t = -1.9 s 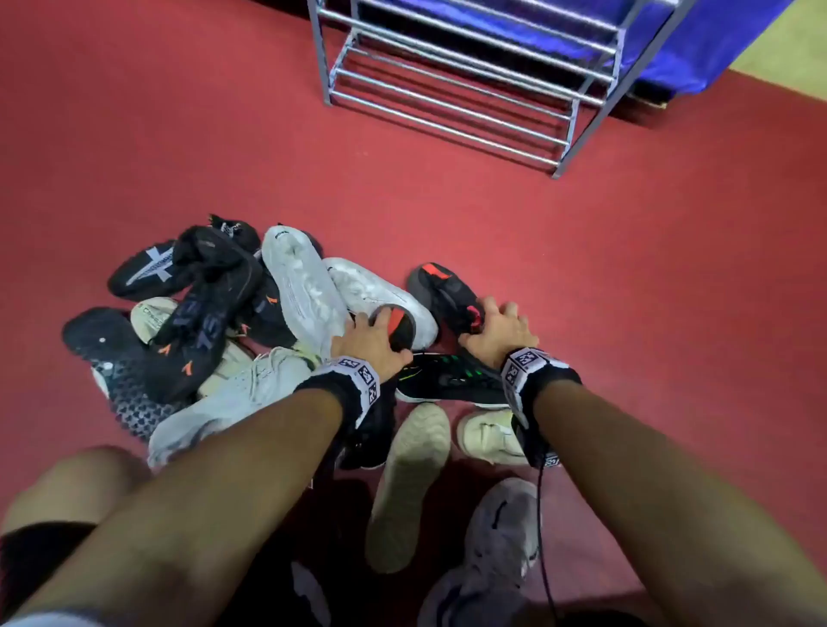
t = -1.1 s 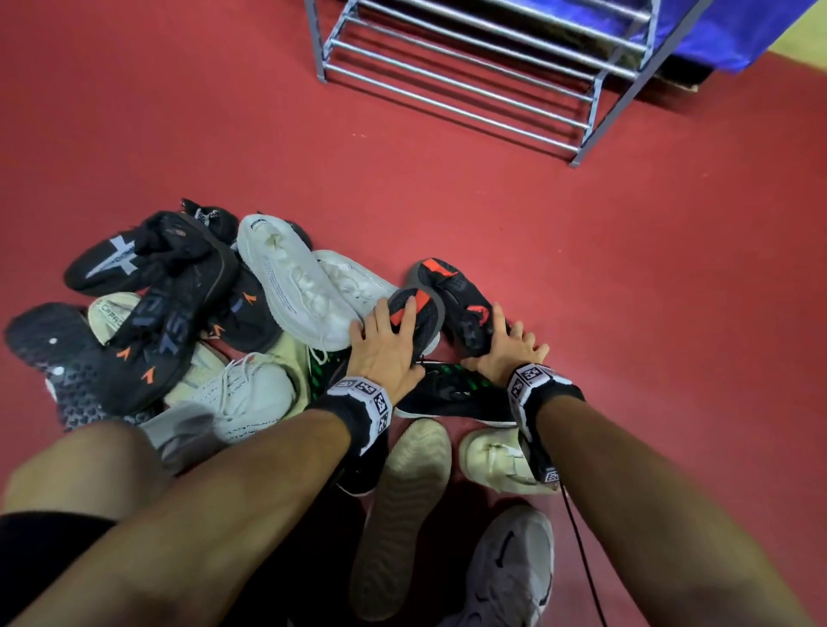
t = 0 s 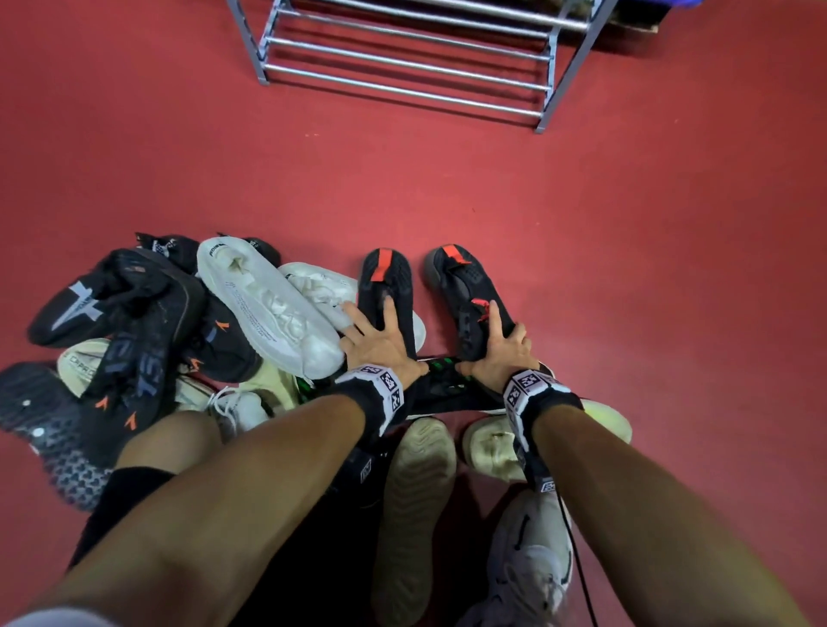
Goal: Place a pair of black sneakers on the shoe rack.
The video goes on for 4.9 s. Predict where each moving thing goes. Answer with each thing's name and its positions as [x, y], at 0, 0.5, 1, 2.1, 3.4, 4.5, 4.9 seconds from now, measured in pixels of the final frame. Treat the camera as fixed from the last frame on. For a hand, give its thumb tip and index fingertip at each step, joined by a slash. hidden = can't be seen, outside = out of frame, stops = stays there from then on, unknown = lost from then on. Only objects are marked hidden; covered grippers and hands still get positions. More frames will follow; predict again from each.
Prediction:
black sneaker with red heel tab: [386, 300] [392, 287] [390, 284] [295, 34] outside outside outside
black sneaker with red heel tab: [467, 297] [468, 295] [466, 296] [427, 44] outside outside outside
left hand: [428, 368]/[383, 297] [407, 357]/[386, 290] [401, 353]/[385, 292] [331, 134]/[323, 52] outside outside outside
right hand: [456, 367]/[495, 301] [450, 364]/[493, 299] [436, 355]/[482, 302] [405, 150]/[447, 27] outside outside outside

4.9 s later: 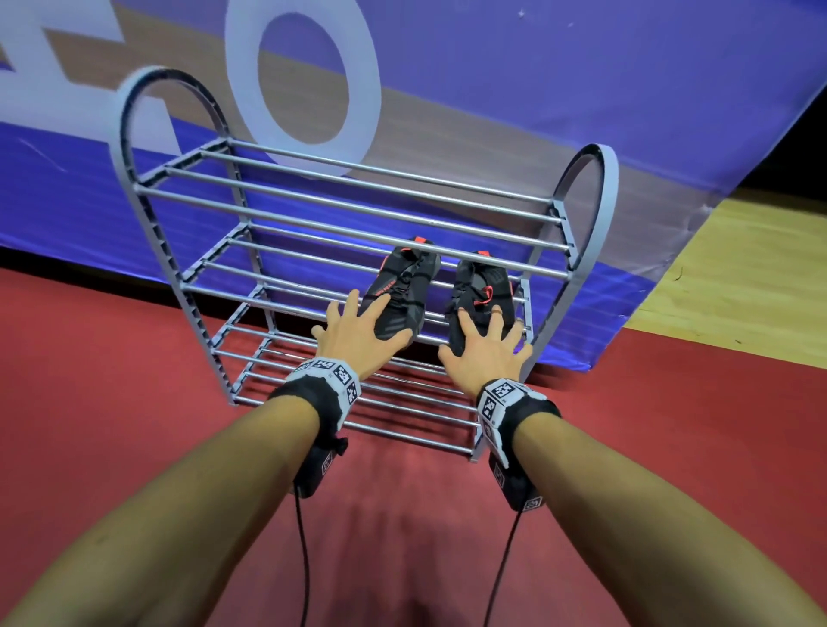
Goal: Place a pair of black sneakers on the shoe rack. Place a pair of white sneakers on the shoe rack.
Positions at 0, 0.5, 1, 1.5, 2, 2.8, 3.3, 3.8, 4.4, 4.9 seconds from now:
black sneaker with red heel tab: [481, 303] [478, 322] stops
left hand: [408, 331]/[386, 293] [309, 424]/[297, 378] outside/[116, 585] outside outside outside outside outside outside outside
right hand: [441, 346]/[463, 308] [393, 408]/[413, 362] [211, 608]/[246, 536] outside outside outside outside outside outside outside

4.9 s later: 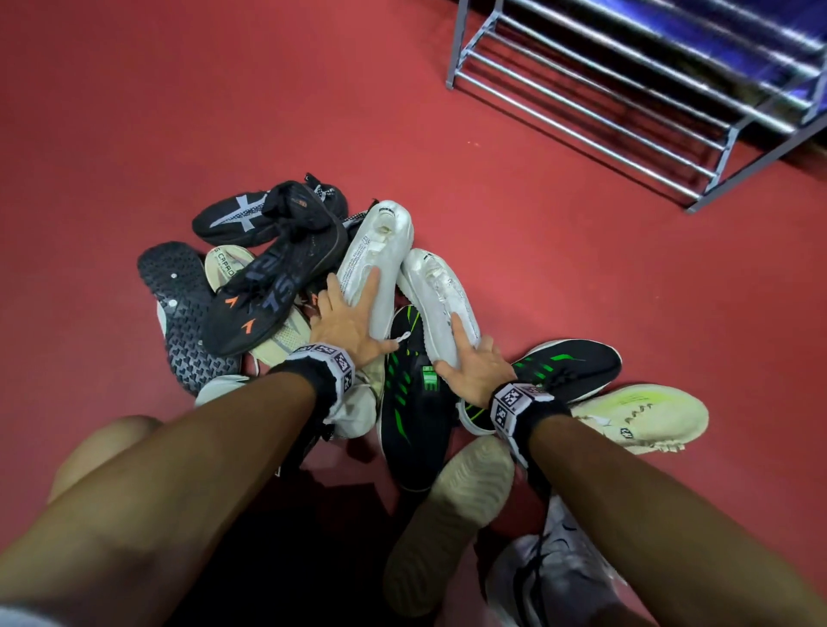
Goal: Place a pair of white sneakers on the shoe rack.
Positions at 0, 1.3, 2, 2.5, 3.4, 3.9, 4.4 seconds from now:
white sneaker: [373, 265] [409, 185] outside outside outside outside outside
white sneaker: [441, 308] [486, 232] outside outside outside outside outside
left hand: [399, 343]/[371, 267] [427, 255]/[424, 196] outside outside outside outside outside
right hand: [435, 361]/[456, 313] [472, 280]/[483, 233] outside outside outside outside outside

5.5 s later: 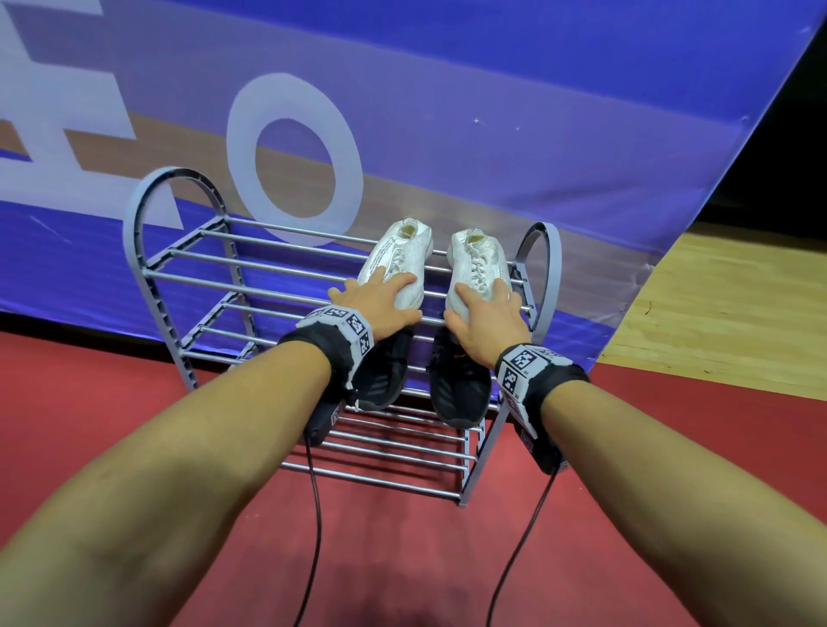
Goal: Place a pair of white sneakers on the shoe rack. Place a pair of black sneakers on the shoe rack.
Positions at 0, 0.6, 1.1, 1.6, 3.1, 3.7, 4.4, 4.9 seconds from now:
left hand: [419, 311]/[413, 276] [419, 315]/[396, 272] [338, 316]/[318, 278] [197, 453]/[187, 394] outside outside outside outside
right hand: [449, 308]/[460, 285] [448, 308]/[460, 287] [391, 315]/[406, 277] [278, 440]/[303, 376] outside outside outside outside

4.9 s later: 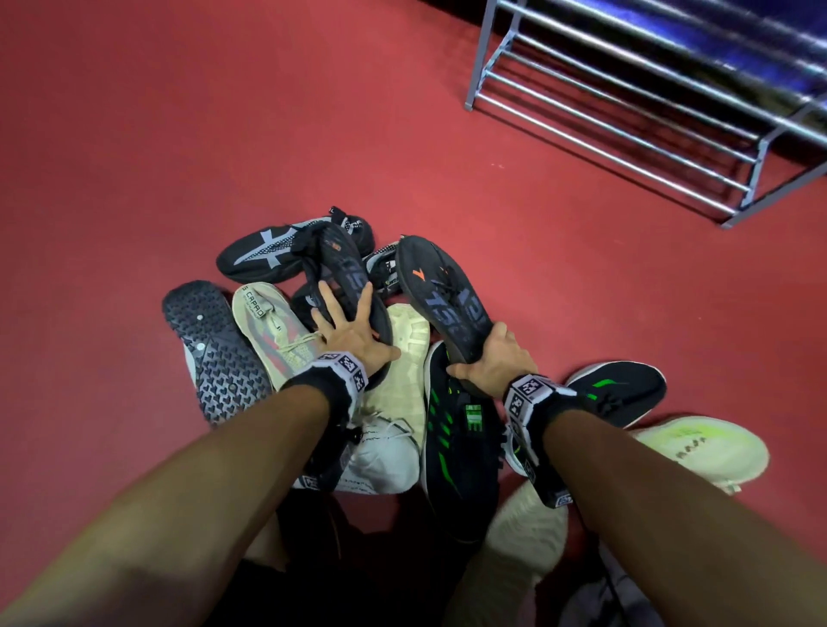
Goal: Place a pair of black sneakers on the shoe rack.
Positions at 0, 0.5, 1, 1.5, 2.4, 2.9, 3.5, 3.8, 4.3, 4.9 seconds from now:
black sneaker with grey lettering and orange marks: [346, 291] [383, 270] [383, 276] [388, 271] [607, 91] [764, 62] [789, 44] [765, 62] [775, 59] [776, 55]
black sneaker with grey lettering and orange marks: [443, 297] [461, 294] [487, 321] [492, 302] [746, 103] outside outside outside outside outside
left hand: [396, 352]/[367, 283] [401, 348]/[391, 277] [415, 353]/[396, 292] [415, 329]/[400, 281] [592, 179]/[592, 124] [725, 144]/[721, 96] [758, 109]/[754, 69] [719, 152]/[732, 92] [734, 134]/[731, 72] [736, 115]/[729, 62]
right hand: [448, 368]/[491, 338] [461, 367]/[504, 341] [475, 381]/[523, 358] [483, 357]/[514, 311] [676, 202]/[728, 140] [793, 171]/outside [788, 128]/outside [777, 143]/[819, 103] [775, 167]/[825, 93] [786, 137]/[826, 79]

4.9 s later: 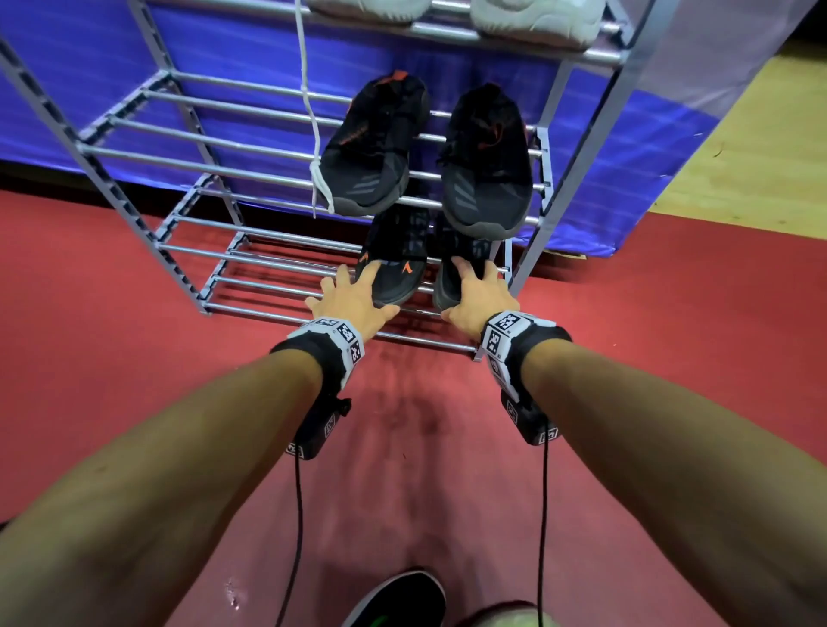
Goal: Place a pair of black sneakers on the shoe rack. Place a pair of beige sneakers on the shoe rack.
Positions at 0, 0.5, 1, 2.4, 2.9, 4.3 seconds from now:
left hand: [396, 304]/[375, 260] [308, 359]/[295, 315] [34, 584]/[28, 497] outside outside outside
right hand: [446, 311]/[457, 256] [395, 374]/[410, 307] [178, 563]/[206, 462] outside outside/[70, 607] outside/[53, 611]

